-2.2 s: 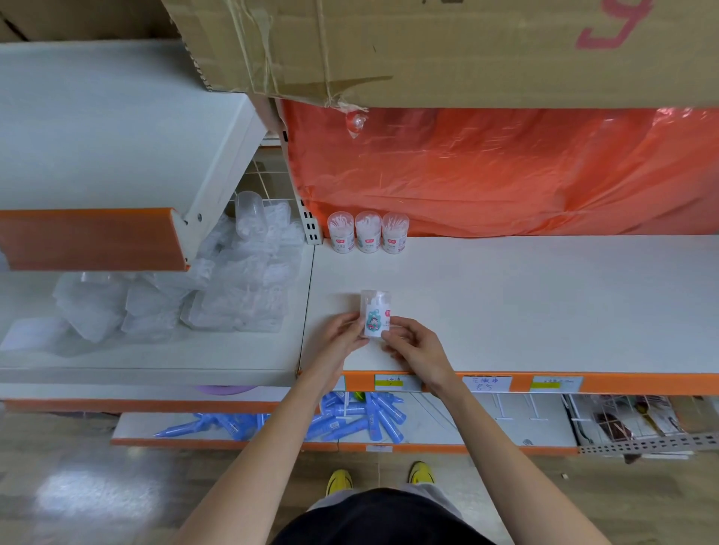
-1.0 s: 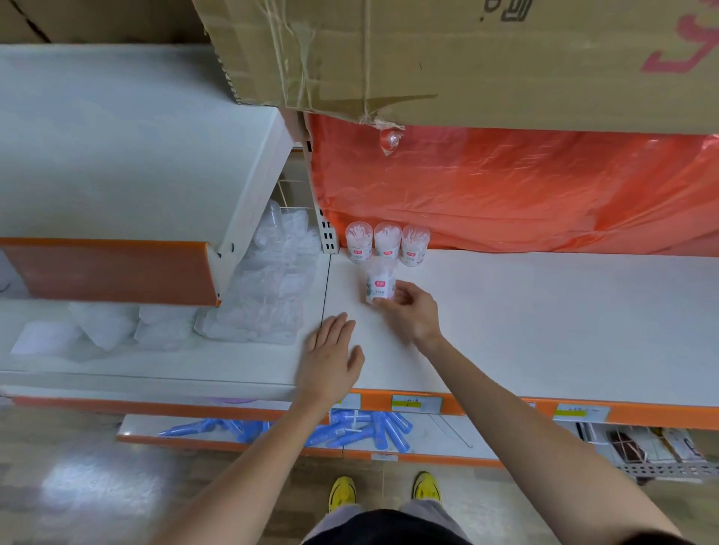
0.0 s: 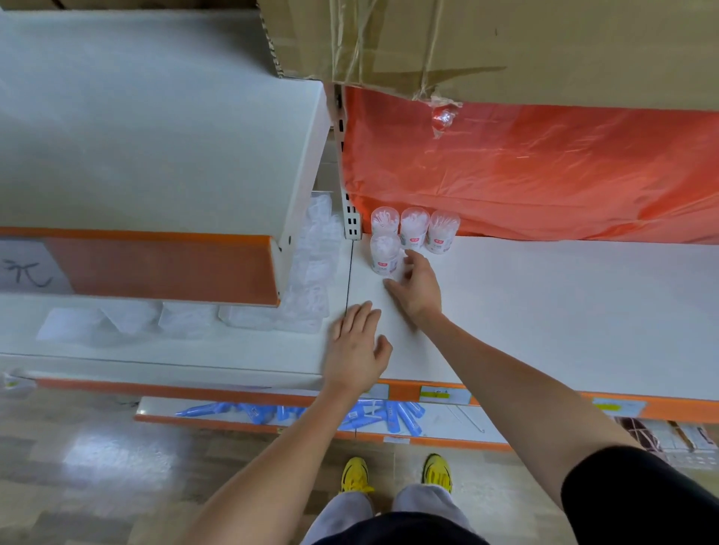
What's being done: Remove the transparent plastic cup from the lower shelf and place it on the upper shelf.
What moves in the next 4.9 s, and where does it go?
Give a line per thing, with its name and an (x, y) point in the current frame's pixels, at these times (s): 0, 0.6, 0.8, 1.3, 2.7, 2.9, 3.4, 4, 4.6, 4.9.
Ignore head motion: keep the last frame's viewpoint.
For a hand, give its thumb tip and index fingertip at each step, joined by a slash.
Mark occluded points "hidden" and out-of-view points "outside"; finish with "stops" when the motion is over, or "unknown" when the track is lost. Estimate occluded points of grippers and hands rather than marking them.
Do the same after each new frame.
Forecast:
clear plastic cup of cotton swabs: hidden (161, 255) (161, 255) (161, 255) (130, 243) (106, 250) (103, 264) (139, 265) (268, 309) (337, 333)
clear plastic cup of cotton swabs: hidden hidden hidden hidden (144, 258) (148, 256) (125, 258) (173, 270) (333, 328) (414, 347)
left hand: (380, 339)/(375, 316) (373, 353)/(370, 327) (345, 362)/(342, 341) (186, 371)/(186, 358) (107, 265)/(102, 237) (81, 275)/(77, 235) (77, 287)/(78, 251) (115, 296)/(117, 253) (244, 338)/(251, 293) (320, 362)/(329, 317)
right hand: (386, 281)/(408, 254) (396, 333)/(408, 311) (379, 331)/(383, 308) (282, 336)/(285, 312) (165, 264)/(153, 230) (170, 264)/(147, 231) (139, 272)/(136, 234) (185, 286)/(187, 251) (328, 347)/(343, 309) (406, 364)/(425, 329)

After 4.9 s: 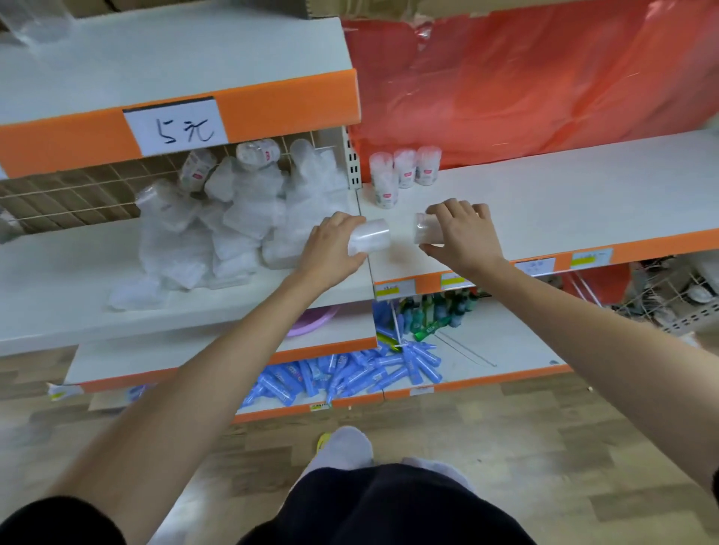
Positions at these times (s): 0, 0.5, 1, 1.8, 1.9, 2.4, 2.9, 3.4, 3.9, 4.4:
clear plastic cup of cotton swabs: (367, 237) (422, 215) (438, 209) (437, 214) (439, 214) (438, 205) (434, 208) (428, 210) stops
clear plastic cup of cotton swabs: (430, 229) (488, 210) (507, 189) (514, 193) stops
left hand: (362, 252)/(361, 218) (418, 229)/(418, 203) (433, 222)/(430, 197) (428, 228)/(434, 201) (431, 227)/(438, 199) (414, 210)/(405, 195) (430, 219)/(432, 217) (425, 220)/(425, 217) (422, 223)/(417, 219) (422, 219)/(424, 217)
right hand: (426, 247)/(435, 216) (479, 223)/(493, 199) (500, 195)/(513, 177) (460, 191)/(458, 190) (448, 201)/(443, 201) (449, 207)/(449, 206) (443, 211)/(440, 215) (441, 221)/(442, 215) (444, 222)/(440, 215) (437, 223)/(435, 212)

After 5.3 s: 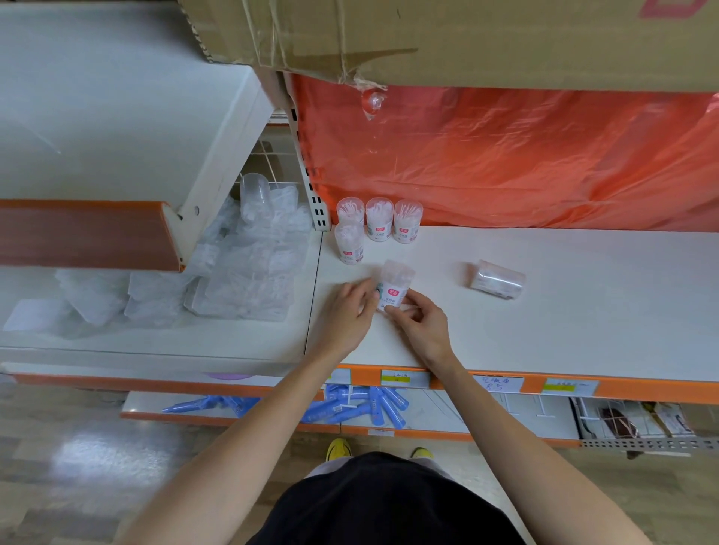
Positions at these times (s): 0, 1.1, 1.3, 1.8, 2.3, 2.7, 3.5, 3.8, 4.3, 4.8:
clear plastic cup of cotton swabs: (393, 285) (379, 243) stops
clear plastic cup of cotton swabs: (498, 280) (498, 280) (498, 280) (498, 280) (498, 280) (498, 280) (437, 279) (412, 281) (401, 287) (396, 285)
left hand: (373, 294)/(371, 282) (368, 312)/(351, 294) (368, 312)/(351, 292) (368, 312)/(351, 292) (368, 313)/(352, 294) (368, 313)/(351, 290) (357, 308)/(363, 299) (387, 294)/(390, 296) (395, 291)/(390, 286) (394, 290)/(390, 292)
right hand: (390, 305)/(397, 288) (377, 257)/(392, 247) (378, 257)/(392, 245) (380, 255)/(392, 242) (383, 267)/(397, 245) (443, 267)/(445, 252) (438, 291)/(455, 284) (411, 294)/(430, 289) (422, 303)/(419, 297) (412, 300)/(411, 290)

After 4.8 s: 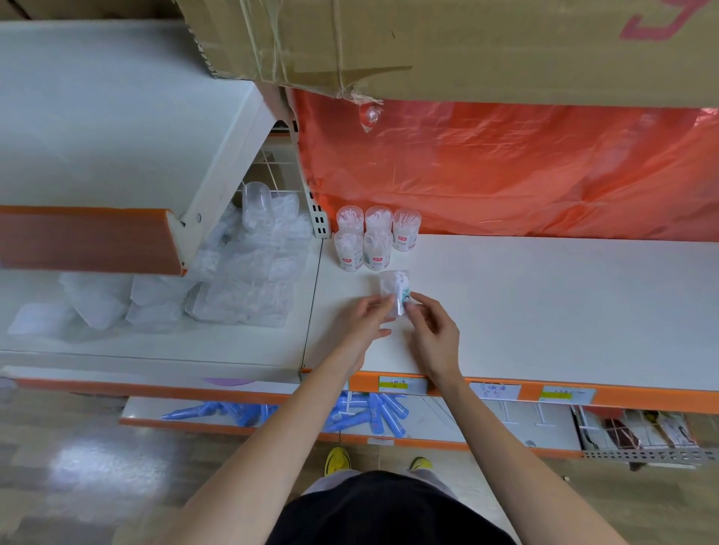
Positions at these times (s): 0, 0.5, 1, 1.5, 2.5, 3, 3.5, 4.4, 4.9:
clear plastic cup of cotton swabs: (394, 292) (394, 296) (399, 294) (404, 286) (408, 255) stops
left hand: (392, 297)/(388, 299) (391, 305)/(386, 295) (385, 301)/(388, 294) (365, 323)/(357, 303) (366, 325)/(356, 308) (366, 324)/(355, 307) (366, 325)/(355, 309) (320, 332)/(307, 299) (117, 380)/(108, 346)
right hand: (410, 307)/(408, 297) (405, 312)/(410, 302) (397, 311)/(405, 298) (402, 305)/(416, 291) (402, 269)/(421, 262) (404, 267)/(421, 264) (403, 274)/(425, 263) (361, 342)/(374, 306) (211, 341)/(223, 309)

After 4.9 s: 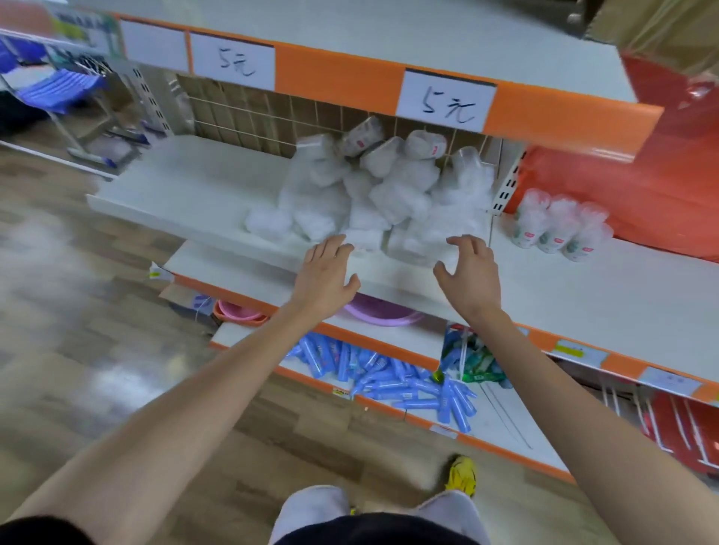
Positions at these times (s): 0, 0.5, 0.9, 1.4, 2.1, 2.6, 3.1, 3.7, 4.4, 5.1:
clear plastic cup of cotton swabs: (316, 147) (316, 147) (316, 147) (316, 147) (288, 150) (280, 154) (281, 159) (274, 173) (383, 239) (549, 276)
clear plastic cup of cotton swabs: hidden hidden (366, 154) (366, 154) hidden hidden (349, 141) (321, 170) (453, 259) (602, 298)
left hand: (352, 276)/(346, 247) (294, 221)/(289, 198) (280, 179)/(277, 152) (311, 159)/(309, 129) (286, 161)/(295, 136) (279, 167)/(284, 143) (281, 172)/(286, 148) (272, 184)/(282, 161) (380, 252)/(390, 221) (540, 290)/(548, 260)
right hand: (440, 263)/(450, 241) (369, 194)/(376, 180) (332, 178)/(339, 166) (323, 192)/(335, 183) (346, 154)/(356, 138) (350, 141)/(358, 122) (344, 158)/(352, 122) (303, 181)/(333, 157) (429, 269)/(458, 240) (584, 304)/(615, 283)

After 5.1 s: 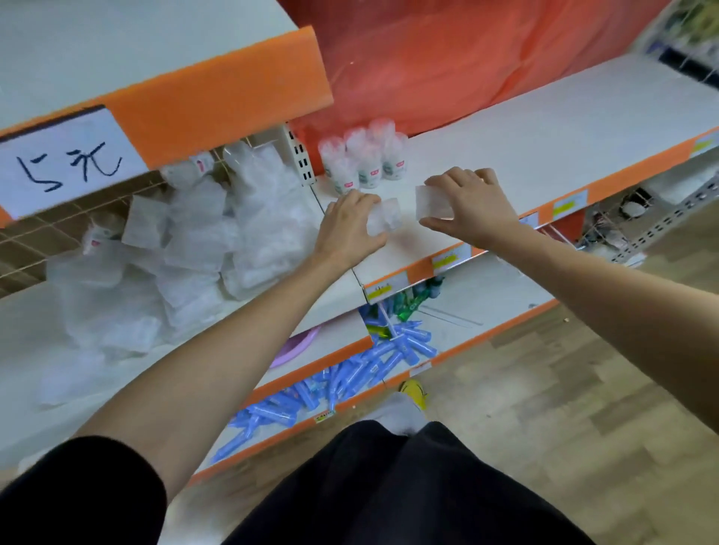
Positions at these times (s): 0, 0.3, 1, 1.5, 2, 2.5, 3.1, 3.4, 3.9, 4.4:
clear plastic cup of cotton swabs: (383, 217) (401, 198) (404, 196) (401, 196) (394, 196) (391, 206) (395, 200) (389, 200) (387, 204) (365, 193)
clear plastic cup of cotton swabs: (435, 202) (454, 178) (457, 170) (461, 158) stops
left hand: (386, 234)/(374, 202) (402, 211)/(390, 184) (410, 210)/(389, 190) (418, 206)/(386, 198) (422, 196)/(389, 199) (384, 205)/(380, 208) (392, 197)/(395, 198) (375, 204)/(379, 206) (368, 220)/(373, 217) (368, 249)/(357, 236)
right hand: (425, 220)/(434, 184) (446, 192)/(452, 162) (453, 181)/(456, 154) (442, 178)/(434, 175) (398, 178)/(403, 182) (412, 193)/(404, 196) (402, 207)/(401, 200) (406, 212)/(398, 203) (396, 218)/(393, 202) (367, 212)/(373, 193)

